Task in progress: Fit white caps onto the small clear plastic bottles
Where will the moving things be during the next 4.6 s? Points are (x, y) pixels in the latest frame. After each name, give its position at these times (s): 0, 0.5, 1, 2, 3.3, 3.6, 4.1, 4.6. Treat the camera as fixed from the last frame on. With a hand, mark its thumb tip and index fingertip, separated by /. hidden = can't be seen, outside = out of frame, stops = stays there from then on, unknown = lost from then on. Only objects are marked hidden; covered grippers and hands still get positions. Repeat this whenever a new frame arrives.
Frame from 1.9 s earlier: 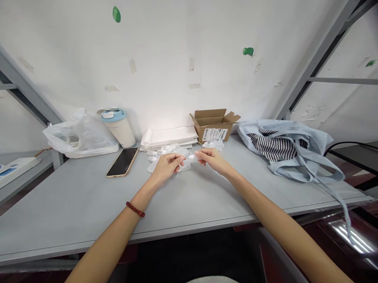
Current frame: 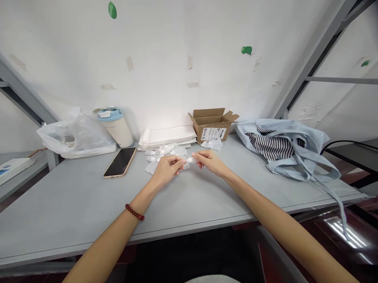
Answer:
small clear bottle with white cap: (188, 160) (188, 161) (189, 159) (173, 158) hidden hidden hidden hidden
small clear bottle with white cap: hidden hidden hidden hidden (206, 146) (205, 143) (196, 150) (194, 152)
left hand: (189, 160)/(185, 168) (188, 161)/(185, 169) (187, 160)/(184, 166) (171, 160)/(170, 168) (172, 155)/(171, 162) (174, 156)/(173, 163) (186, 161)/(186, 161) (185, 157)/(183, 163)
right hand: (193, 153)/(199, 164) (192, 155)/(200, 165) (194, 152)/(200, 163) (196, 154)/(194, 153) (208, 149)/(205, 145) (211, 141)/(208, 143) (202, 143)/(204, 154) (201, 145)/(205, 156)

